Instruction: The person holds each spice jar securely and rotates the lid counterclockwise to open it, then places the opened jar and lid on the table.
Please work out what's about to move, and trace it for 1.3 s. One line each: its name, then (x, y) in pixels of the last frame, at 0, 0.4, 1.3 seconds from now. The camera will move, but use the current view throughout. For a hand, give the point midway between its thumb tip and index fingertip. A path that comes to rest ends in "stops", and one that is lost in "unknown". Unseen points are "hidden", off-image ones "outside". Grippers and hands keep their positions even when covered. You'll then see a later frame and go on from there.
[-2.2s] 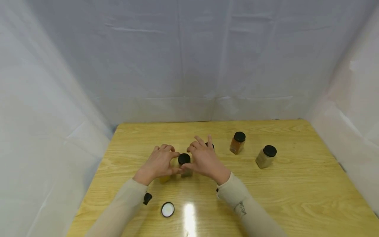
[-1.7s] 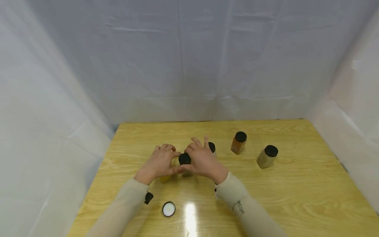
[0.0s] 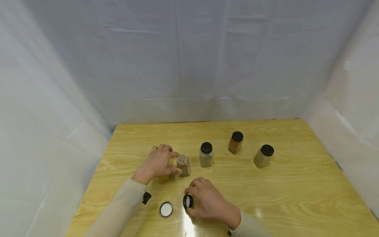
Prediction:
black jar lid with white lining: (188, 201) (190, 211) (191, 213)
left hand: (176, 162) (176, 162) (197, 150)
right hand: (182, 198) (185, 208) (199, 146)

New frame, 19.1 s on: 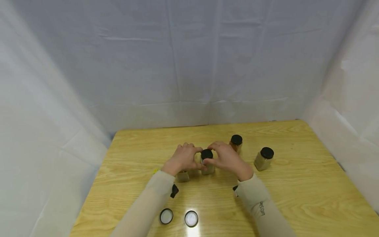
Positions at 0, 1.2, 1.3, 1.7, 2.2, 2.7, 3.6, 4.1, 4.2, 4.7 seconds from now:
black jar lid with white lining: (207, 154) (207, 155) (207, 155) (207, 155) (207, 155) (207, 155) (207, 154) (207, 154) (208, 154) (216, 165)
right hand: (200, 153) (203, 156) (202, 156) (201, 154) (201, 155) (199, 153) (199, 154) (199, 153) (200, 154) (206, 164)

